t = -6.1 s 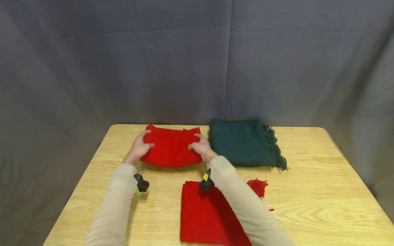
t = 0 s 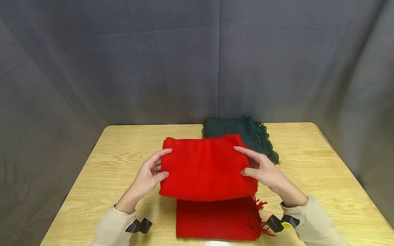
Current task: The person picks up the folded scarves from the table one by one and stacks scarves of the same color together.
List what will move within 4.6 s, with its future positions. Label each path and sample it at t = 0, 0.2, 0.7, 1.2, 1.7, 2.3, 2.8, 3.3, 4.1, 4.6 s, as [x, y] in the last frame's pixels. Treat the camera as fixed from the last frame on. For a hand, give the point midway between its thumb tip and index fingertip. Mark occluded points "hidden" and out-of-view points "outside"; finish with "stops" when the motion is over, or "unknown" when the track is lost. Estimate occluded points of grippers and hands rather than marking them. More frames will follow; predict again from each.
bright red folded scarf: [207, 169] [209, 173] [212, 184] [213, 191] [215, 199] [216, 204] stops
left hand: [173, 160] [175, 164] [178, 174] [179, 180] [183, 186] [184, 190] [183, 190] [181, 188] [181, 189] [184, 191]
right hand: [236, 157] [237, 161] [239, 171] [240, 179] [241, 186] [242, 192] [243, 193] [247, 189] [251, 189] [247, 193]

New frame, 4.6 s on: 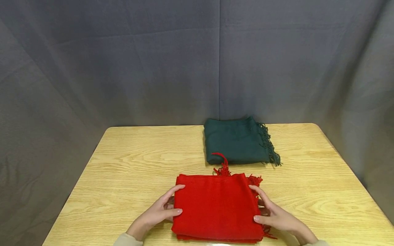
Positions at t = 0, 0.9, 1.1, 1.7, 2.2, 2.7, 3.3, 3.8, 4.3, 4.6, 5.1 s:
bright red folded scarf: [217, 207] [216, 206] [216, 206] [215, 207] [213, 208] [209, 205] [203, 200] [197, 194] [191, 189] [187, 184] [184, 174]
red fringed folded scarf: [217, 241] [216, 240] [216, 240] [215, 241] [211, 242] [207, 240] [201, 234] [195, 227] [189, 222] [186, 218] [183, 206]
left hand: [185, 193] [192, 190] [192, 191] [192, 192] [189, 192] [185, 190] [179, 185] [175, 179] [169, 175] [165, 171] [162, 161]
right hand: [249, 195] [244, 189] [244, 190] [243, 192] [240, 192] [237, 189] [231, 185] [226, 179] [220, 174] [217, 169] [215, 159]

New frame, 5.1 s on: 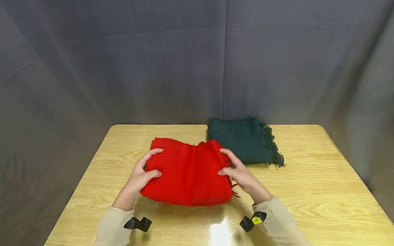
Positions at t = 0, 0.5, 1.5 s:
bright red folded scarf: [187, 173] [185, 163] hidden
red fringed folded scarf: [187, 204] [185, 194] hidden
left hand: [165, 159] [164, 150] unknown
right hand: [218, 159] [215, 151] unknown

